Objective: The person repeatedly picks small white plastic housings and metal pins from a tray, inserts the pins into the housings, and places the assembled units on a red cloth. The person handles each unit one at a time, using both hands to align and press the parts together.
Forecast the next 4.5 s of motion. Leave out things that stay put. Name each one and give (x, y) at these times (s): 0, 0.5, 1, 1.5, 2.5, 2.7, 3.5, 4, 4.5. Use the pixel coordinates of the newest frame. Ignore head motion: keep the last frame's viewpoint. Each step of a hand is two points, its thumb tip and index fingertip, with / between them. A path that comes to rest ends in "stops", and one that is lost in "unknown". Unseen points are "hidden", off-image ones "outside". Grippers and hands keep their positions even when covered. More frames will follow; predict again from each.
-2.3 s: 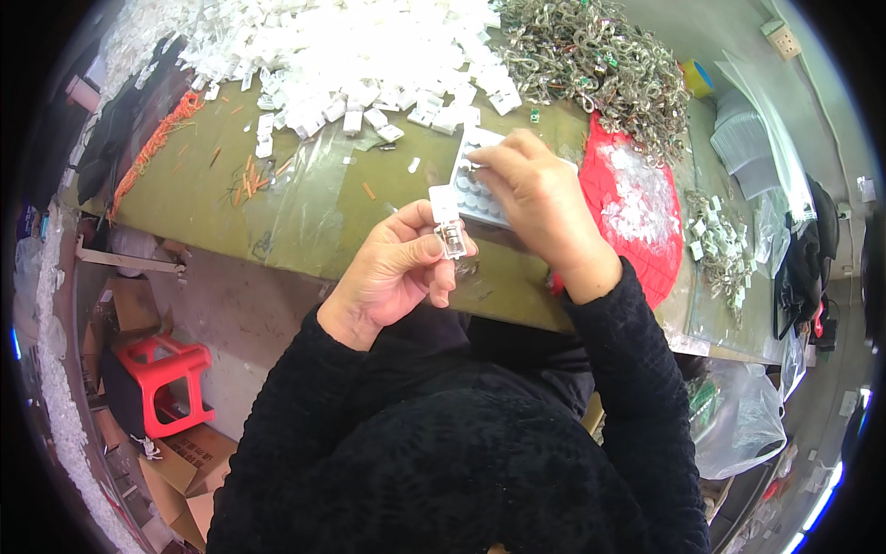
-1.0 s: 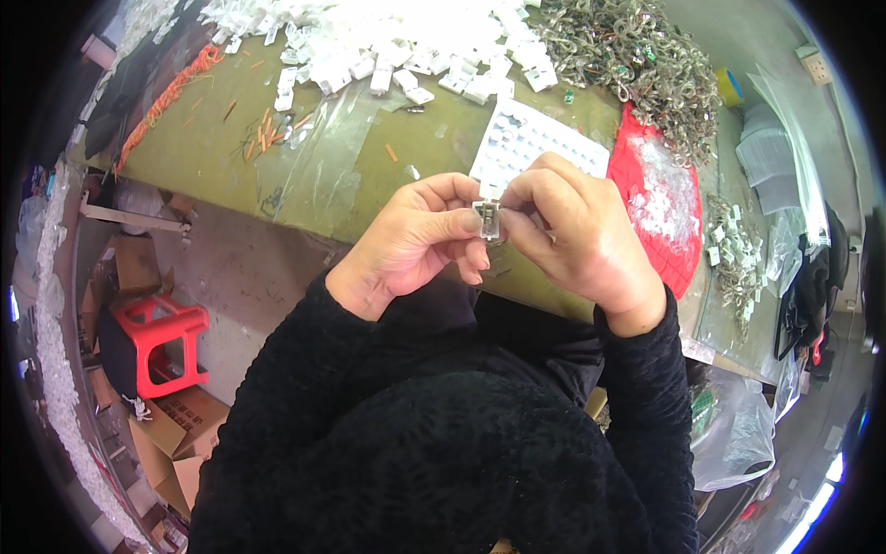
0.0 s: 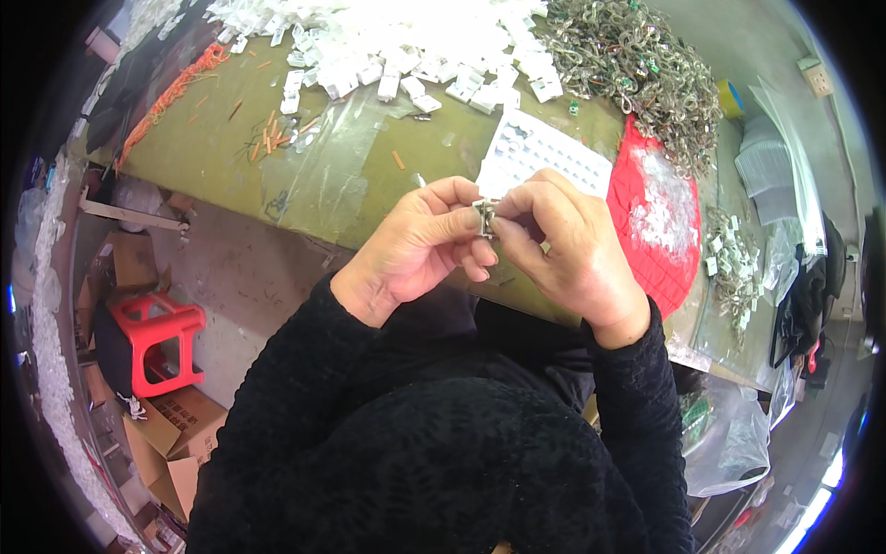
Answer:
white plastic housing with metal clasp: (486, 216) (486, 207) (489, 218) (484, 209) (475, 198) (478, 198) (480, 223) (502, 361) hidden
left hand: (471, 209)/(485, 203) (470, 203)/(493, 198) (475, 209)/(488, 202) (469, 202)/(481, 197) (463, 194)/(480, 189) (465, 196)/(483, 191) (467, 221)/(478, 216) (495, 350)/(508, 334) (552, 351)/(554, 352)
right hand: (505, 224)/(511, 215) (548, 181)/(556, 175) (505, 242)/(511, 222) (506, 222)/(507, 213) (531, 219)/(537, 172) (556, 180)/(559, 169) (493, 233)/(504, 222) (519, 357)/(522, 335) (562, 384)/(576, 372)

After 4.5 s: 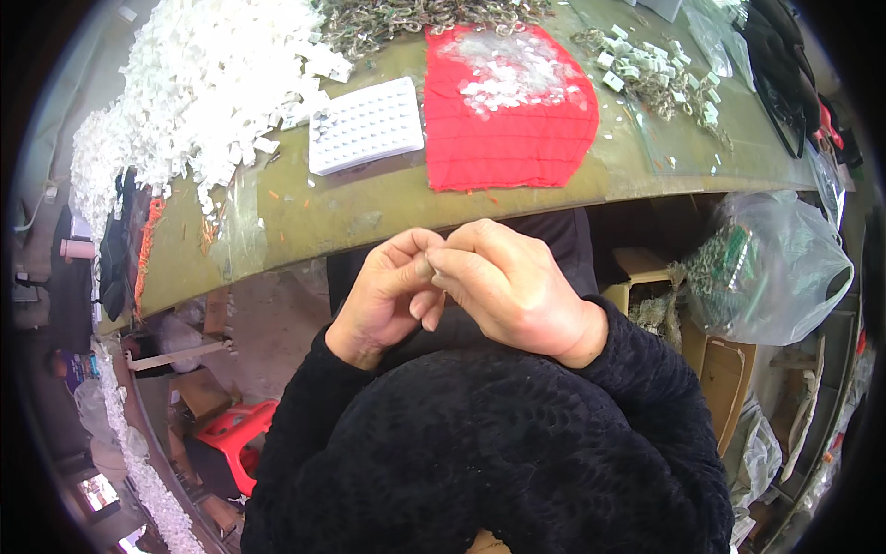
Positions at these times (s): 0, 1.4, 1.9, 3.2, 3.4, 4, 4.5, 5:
white plastic housing with metal clasp: hidden (488, 188) (490, 148) (577, 55) hidden hidden hidden hidden
metal clasp with green circuit board: hidden hidden hidden hidden hidden (428, 12) (352, 76) (395, 100)
left hand: (424, 253)/(441, 255) (468, 176)/(495, 172) (475, 137)/(498, 139) (353, 141)/(359, 131) (288, 138)/(294, 134) (305, 149)/(310, 144) (343, 114)/(336, 95) (399, 130)/(400, 125)
right hand: (454, 278)/(437, 257) (583, 102)/(585, 101) (523, 150)/(533, 140) (567, 69)/(561, 41) (494, 34)/(491, 17) (433, 12)/(431, 5) (356, 75)/(338, 65) (380, 112)/(379, 92)

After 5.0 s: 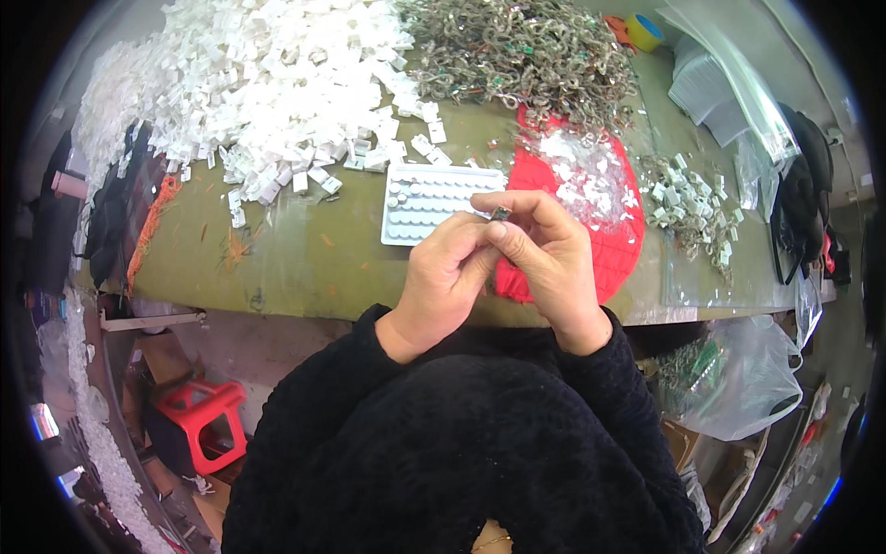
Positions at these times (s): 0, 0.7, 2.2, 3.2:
metal clasp with green circuit board: (500, 215) (487, 262) (438, 214) (432, 246)
white hinged plastic housing: hidden hidden (425, 216) (399, 230)
left hand: (493, 244)/(495, 238) (465, 263)/(463, 258) (407, 205)/(423, 192) (435, 261)/(425, 230)
right hand: (488, 230)/(487, 200) (482, 275)/(497, 260) (449, 208)/(444, 209) (444, 251)/(436, 242)

